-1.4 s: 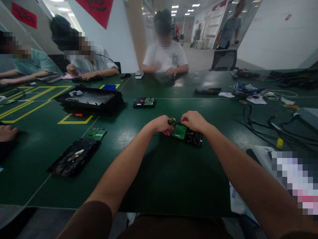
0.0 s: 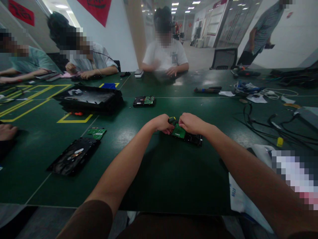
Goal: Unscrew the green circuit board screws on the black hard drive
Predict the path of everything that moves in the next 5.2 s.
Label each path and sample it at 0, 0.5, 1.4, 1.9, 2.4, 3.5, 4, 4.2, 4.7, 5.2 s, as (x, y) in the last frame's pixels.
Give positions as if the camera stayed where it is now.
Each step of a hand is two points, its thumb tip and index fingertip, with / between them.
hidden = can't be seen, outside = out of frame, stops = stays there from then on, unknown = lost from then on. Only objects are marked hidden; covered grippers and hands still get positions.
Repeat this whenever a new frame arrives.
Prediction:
black and yellow screwdriver: (171, 120) (172, 120) (197, 108) (197, 110) (201, 111) stops
left hand: (174, 129)/(173, 130) (175, 129)/(173, 130) (178, 133)/(176, 115) (179, 141)/(180, 119) (184, 143)/(180, 122) (179, 140)/(179, 124) (179, 141)/(182, 125) stops
right hand: (180, 125)/(181, 125) (182, 121)/(183, 121) (202, 101)/(203, 103) (204, 102)/(203, 105) (203, 108)/(208, 103) (196, 116)/(203, 103) stops

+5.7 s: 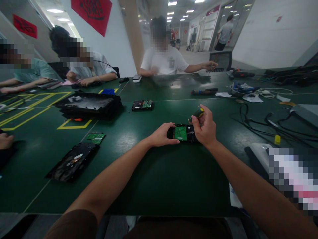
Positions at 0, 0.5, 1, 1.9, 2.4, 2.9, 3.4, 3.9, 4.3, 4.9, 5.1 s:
black and yellow screwdriver: (197, 114) (197, 114) (197, 114) (197, 114) (198, 114) (199, 114) (200, 113) (194, 111) (191, 106) (192, 111) (193, 113)
left hand: (178, 143)/(177, 127) (178, 143)/(177, 127) (179, 142)/(177, 127) (179, 131)/(171, 133) (182, 134)/(172, 138) (182, 134)/(172, 133) (180, 142)/(182, 127) stops
right hand: (193, 119)/(200, 104) (193, 119)/(200, 105) (193, 119)/(200, 105) (193, 119)/(200, 105) (193, 119)/(201, 105) (194, 118)/(203, 104) (196, 117)/(204, 104) (190, 114)/(197, 100) (188, 108)/(193, 94) (189, 117)/(197, 101) (188, 118)/(197, 102)

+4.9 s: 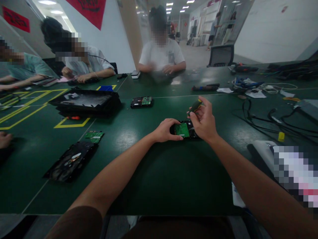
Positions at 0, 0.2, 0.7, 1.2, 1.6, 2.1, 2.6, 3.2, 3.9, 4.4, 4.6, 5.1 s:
right hand: (191, 113)/(199, 96) (190, 115)/(199, 98) (189, 116)/(197, 99) (189, 116)/(196, 99) (189, 115)/(195, 99) (188, 114)/(192, 100) (191, 113)/(195, 97) (188, 114)/(192, 98) (190, 114)/(195, 97) (187, 116)/(193, 100) stops

